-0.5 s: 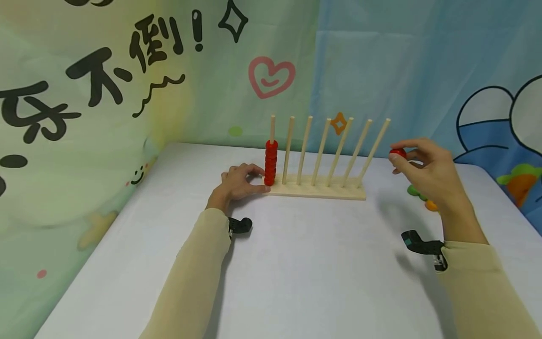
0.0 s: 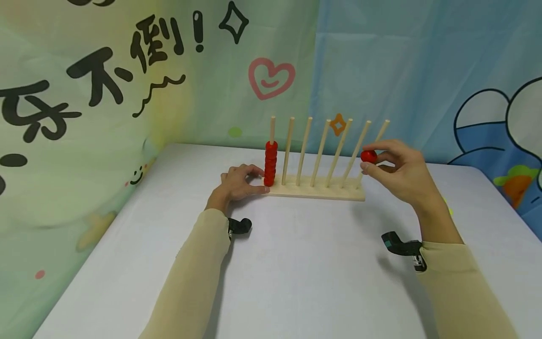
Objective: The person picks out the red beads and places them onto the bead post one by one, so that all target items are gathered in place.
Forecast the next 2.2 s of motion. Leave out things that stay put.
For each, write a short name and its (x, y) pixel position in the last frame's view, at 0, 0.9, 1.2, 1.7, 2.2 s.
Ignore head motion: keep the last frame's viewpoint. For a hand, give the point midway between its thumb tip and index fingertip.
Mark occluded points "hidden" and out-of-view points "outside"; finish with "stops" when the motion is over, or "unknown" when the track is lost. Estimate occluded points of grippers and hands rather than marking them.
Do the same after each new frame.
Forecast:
red wooden bead: (369, 157) (320, 145) (307, 138) (287, 124) (277, 117)
right hand: (368, 161) (321, 148) (311, 141) (293, 129) (281, 121)

